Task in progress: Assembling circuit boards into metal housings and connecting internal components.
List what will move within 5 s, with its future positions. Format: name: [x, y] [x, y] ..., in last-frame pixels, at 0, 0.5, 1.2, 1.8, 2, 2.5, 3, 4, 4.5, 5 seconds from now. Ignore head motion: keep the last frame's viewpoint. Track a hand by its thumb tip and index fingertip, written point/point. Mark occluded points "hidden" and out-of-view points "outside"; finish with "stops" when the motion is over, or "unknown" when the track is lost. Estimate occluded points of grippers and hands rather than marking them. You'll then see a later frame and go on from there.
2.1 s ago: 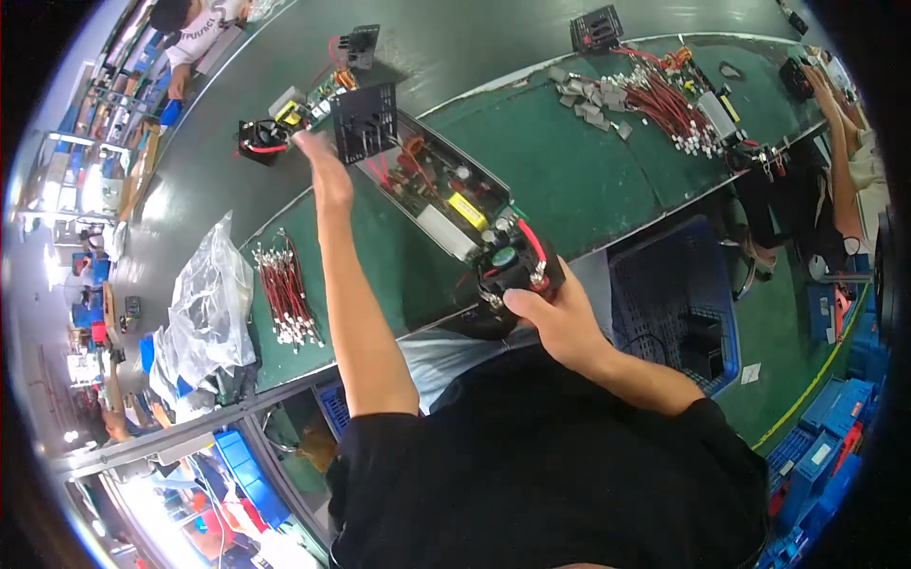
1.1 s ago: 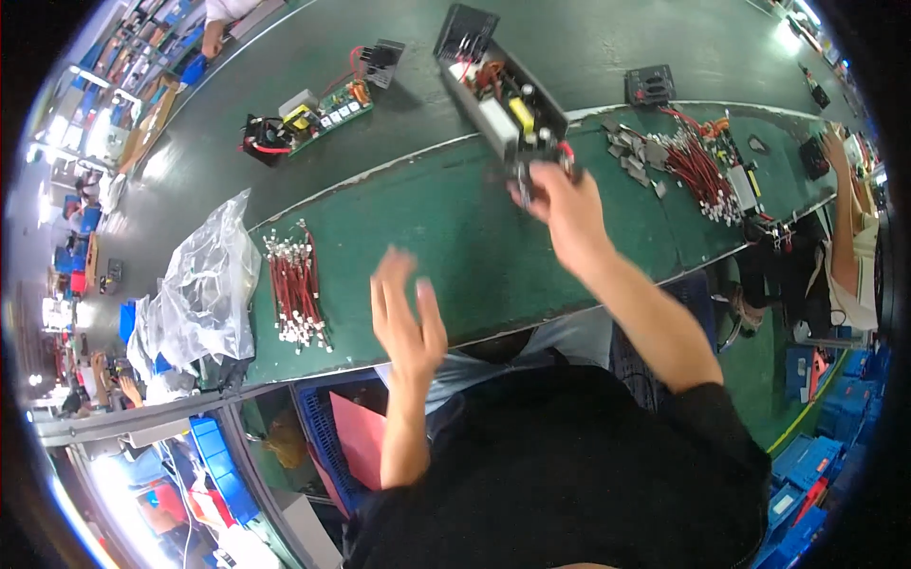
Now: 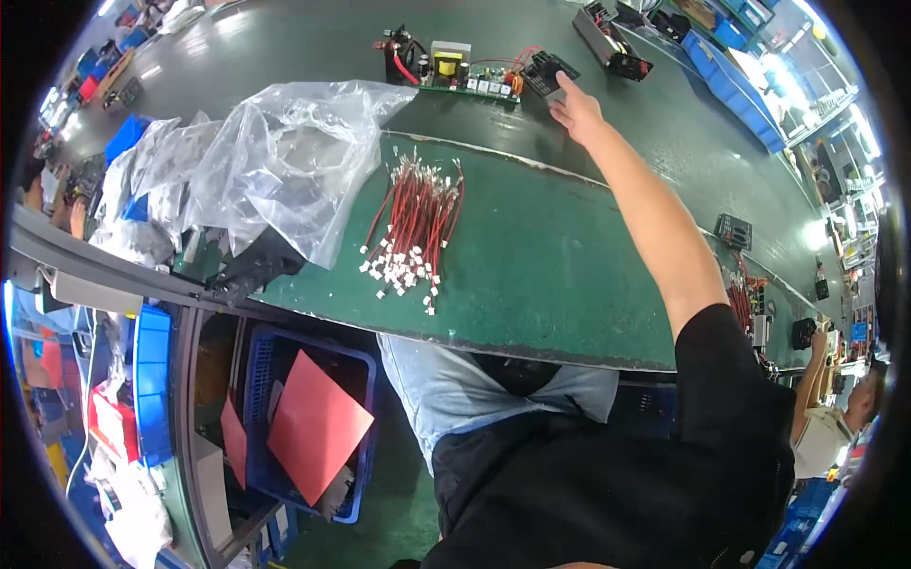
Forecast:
green circuit board with wired black end panels: [467, 75] [447, 74] [531, 119] [603, 234] [580, 253] [625, 260] [625, 260] [631, 259] [629, 260] [622, 258]
small grey insulating sleeve: hidden hidden hidden hidden hidden [700, 321] hidden hidden hidden [622, 280]
small grey insulating sleeve: hidden hidden hidden hidden hidden hidden [734, 274] [709, 308] [685, 315] [643, 280]
left hand: [436, 470]/[438, 475] [438, 466]/[436, 472] [482, 375]/[483, 381] [569, 188]/[523, 179] [575, 244]/[536, 235] [705, 336]/[704, 327] [590, 328]/[590, 315] [627, 283]/[637, 276] [625, 283]/[639, 270] [619, 286]/[635, 252]
right hand: [556, 81]/[560, 91] [586, 92]/[590, 107] [626, 136]/[620, 150] [700, 264]/[684, 275] [710, 274]/[702, 275] [708, 331]/[706, 326] [730, 274]/[733, 271] [715, 310]/[710, 295] [690, 318]/[688, 304] [649, 289]/[655, 278]

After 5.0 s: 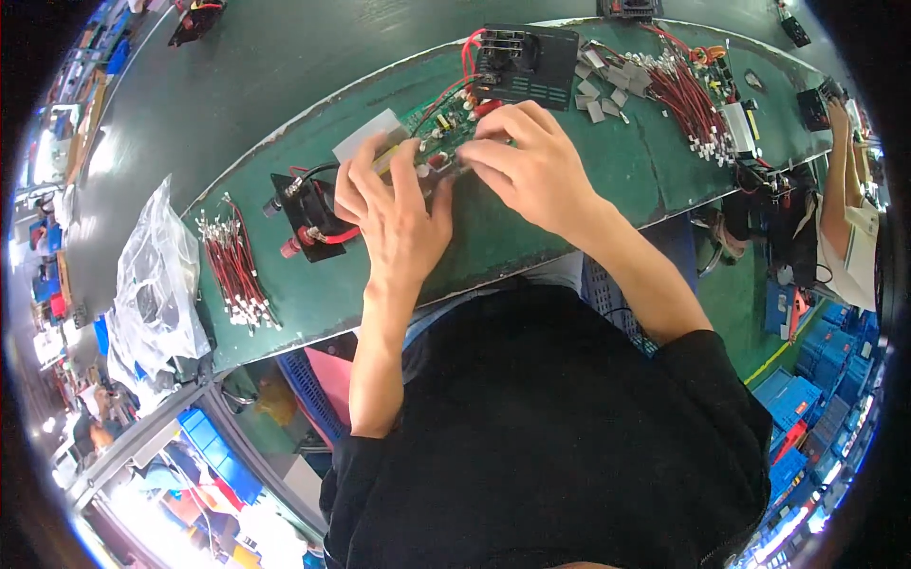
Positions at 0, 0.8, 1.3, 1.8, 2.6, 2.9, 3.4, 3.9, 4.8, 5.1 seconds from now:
small grey insulating sleeve: hidden hidden hidden hidden hidden [613, 85] [631, 121] [589, 171] [591, 175] [519, 164]
left hand: [443, 181]/[418, 141] [521, 178]/[500, 139] [450, 171]/[423, 118] [453, 167]/[420, 114] [596, 143]/[604, 118] [582, 133]/[585, 108] [582, 199]/[595, 162] [466, 166]/[466, 156] [480, 162]/[464, 137] [471, 159]/[458, 135]
right hand: [482, 165]/[471, 151] [665, 200]/[673, 183] [635, 212]/[640, 195] [629, 213]/[635, 195] [638, 143]/[637, 133] [610, 87]/[623, 89] [636, 119]/[635, 113] [600, 169]/[598, 163] [601, 174]/[601, 167] [537, 162]/[533, 150]

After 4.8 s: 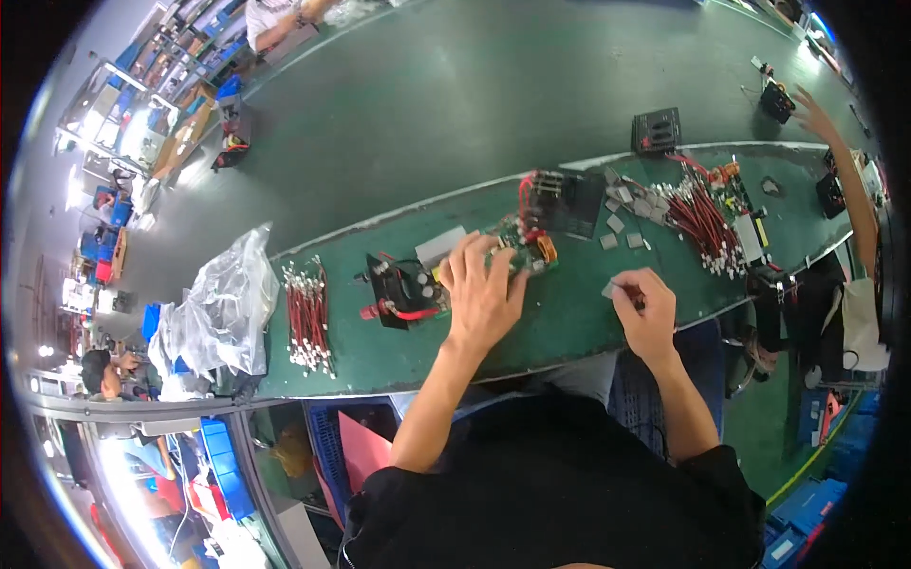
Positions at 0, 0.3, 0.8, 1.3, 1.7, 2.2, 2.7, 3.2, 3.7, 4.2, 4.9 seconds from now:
green circuit board with wired black end panels: [467, 262] [470, 260] [470, 258] [472, 255] [475, 253] [472, 249] [474, 259] [524, 274] [528, 260] [536, 254] hidden
small grey insulating sleeve: [611, 289] [550, 277] [532, 259] [526, 263] [535, 259] hidden hidden hidden hidden hidden hidden
left hand: [522, 273]/[511, 251] [516, 271]/[507, 250] [518, 273]/[508, 255] [511, 275]/[491, 245] [515, 270]/[484, 245] [505, 268]/[482, 245] [390, 277]/[378, 262] [503, 368]/[507, 350] [479, 355]/[480, 339] [493, 377]/[488, 380] [607, 403]/[615, 360]
right hand: [619, 288]/[619, 281] [565, 276]/[562, 266] [548, 260]/[549, 236] [534, 266]/[539, 229] [546, 265]/[550, 227] [542, 267]/[546, 222] [620, 307]/[622, 292] [628, 444]/[629, 444] [698, 421]/[708, 421] [712, 421]/[718, 422] [708, 436]/[708, 394]

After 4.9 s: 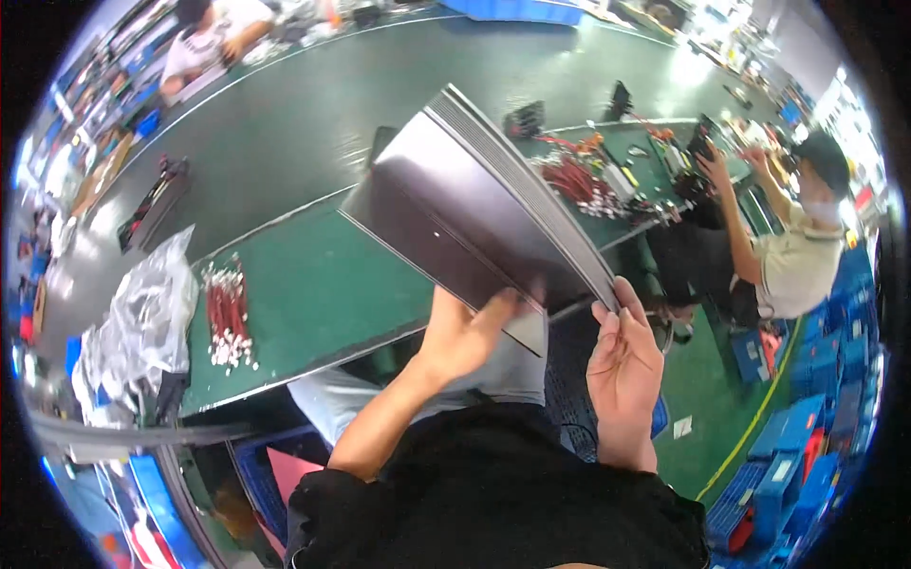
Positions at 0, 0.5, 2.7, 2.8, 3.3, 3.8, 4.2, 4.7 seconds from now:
green circuit board with wired black end panels: hidden hidden [456, 239] [464, 241] [470, 251] [490, 226] [500, 295] [471, 345]
dark grey metal housing channel: [477, 220] [388, 236] [342, 281] [340, 288] [411, 271] stops
left hand: [524, 299]/[519, 265] [359, 255]/[370, 276] [290, 282]/[271, 297] [287, 272]/[269, 286] [390, 171]/[366, 202] [338, 281]/[299, 282] [356, 203]/[364, 219] [337, 244]/[348, 227]
right hand: [635, 310]/[617, 278] [439, 349]/[448, 213] [498, 290]/[491, 290] [512, 287]/[504, 289] [541, 300]/[523, 274] [606, 297]/[564, 253] [625, 364]/[584, 315] [578, 446]/[559, 418]

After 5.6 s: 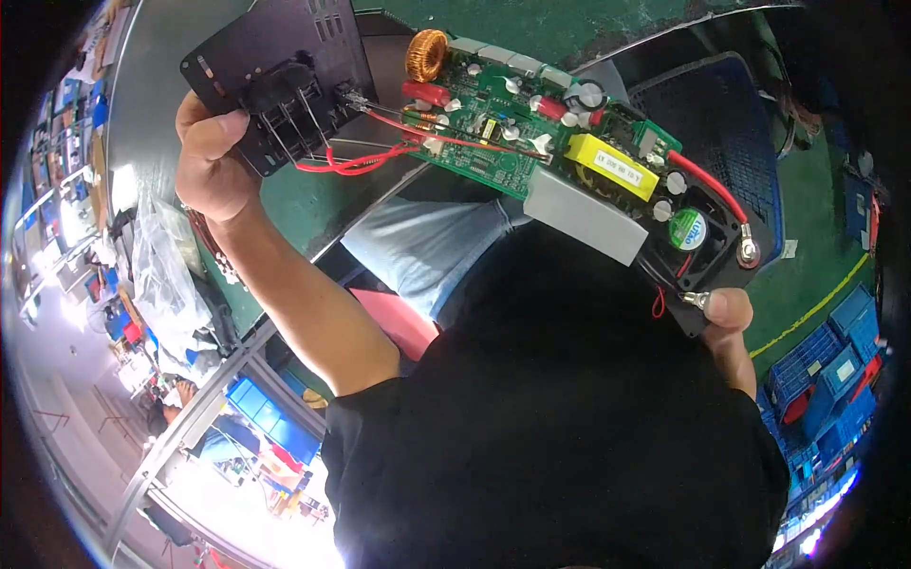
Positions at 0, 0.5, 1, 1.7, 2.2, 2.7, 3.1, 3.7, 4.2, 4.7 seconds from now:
green circuit board with wired black end panels: [541, 139] [547, 142] [545, 138] [541, 137] [545, 138] [547, 127] [545, 116] [519, 125] [522, 112] [518, 109]
dark grey metal housing channel: [387, 64] [387, 64] [387, 64] [387, 64] [387, 64] [387, 64] [387, 64] [387, 64] [387, 64] [258, 67]
small grey insulating sleeve: [555, 78] [558, 79] [557, 77] [552, 77] [541, 84] [540, 83] [534, 70] hidden hidden hidden
small grey insulating sleeve: [524, 64] [528, 66] [527, 65] [521, 65] [509, 75] [508, 73] [501, 61] hidden hidden hidden
small grey insulating sleeve: [494, 54] [497, 55] [496, 55] [491, 56] [479, 66] [478, 64] [472, 54] hidden hidden hidden
small grey insulating sleeve: [465, 46] [466, 47] [466, 45] [461, 49] [449, 58] [448, 56] [442, 48] hidden hidden hidden
left hand: [215, 133]/[244, 58] [213, 135]/[241, 56] [207, 135]/[236, 56] [199, 128]/[232, 53] [225, 186]/[213, 122] [209, 199]/[223, 103] [214, 197]/[230, 99] [265, 140]/[238, 126] [374, 147]/[368, 184] [376, 96]/[336, 138]
right hand: [674, 320]/[676, 301] [678, 320]/[682, 261] [696, 287]/[674, 181] [658, 316]/[626, 199] [708, 297]/[656, 192] [716, 283]/[656, 175] [717, 278]/[653, 168] [697, 255]/[646, 147] [693, 247]/[652, 148] [678, 241]/[640, 142]

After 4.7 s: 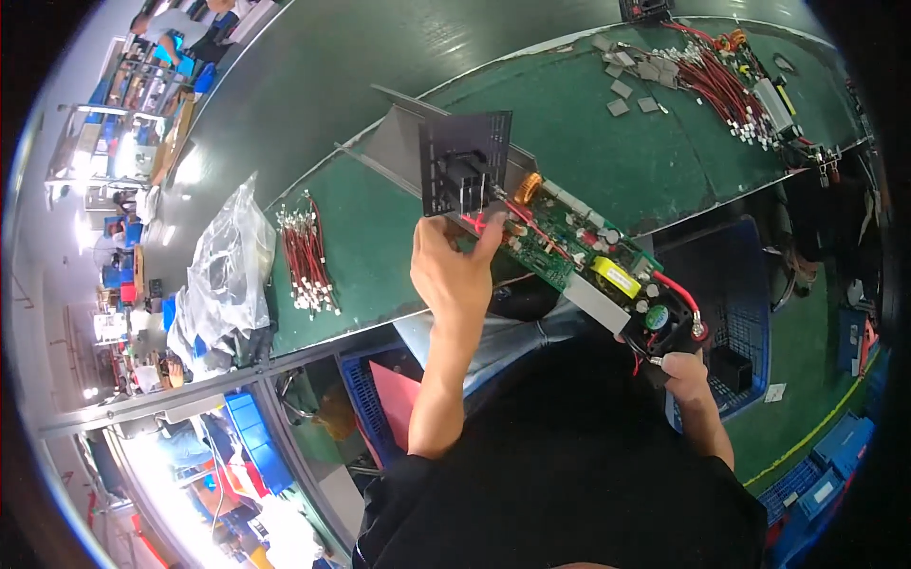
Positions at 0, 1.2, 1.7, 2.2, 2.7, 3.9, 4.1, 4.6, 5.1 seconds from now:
green circuit board with wired black end panels: [584, 256] [617, 322] [617, 289] [577, 259] [596, 256] [581, 249] [568, 258] [506, 207] [458, 154]
dark grey metal housing channel: [420, 154] [432, 154] [432, 154] [432, 154] [432, 154] [432, 154] [433, 163] [444, 175] [457, 171]
left hand: [498, 218]/[462, 235] [226, 32]/[248, 9] [255, 2]/[256, 4] [598, 75]/[570, 69] [436, 410]/[450, 414] [361, 166]/[350, 172] [363, 125]/[350, 127] [317, 134]/[357, 124] [328, 152]/[354, 141]
right hand: [666, 357]/[653, 291] [678, 409]/[667, 399] [624, 312]/[630, 270] [660, 363]/[653, 303] [677, 348]/[663, 288] [662, 346]/[650, 306] [649, 358]/[637, 312] [573, 304]/[581, 279] [537, 219]/[532, 227]

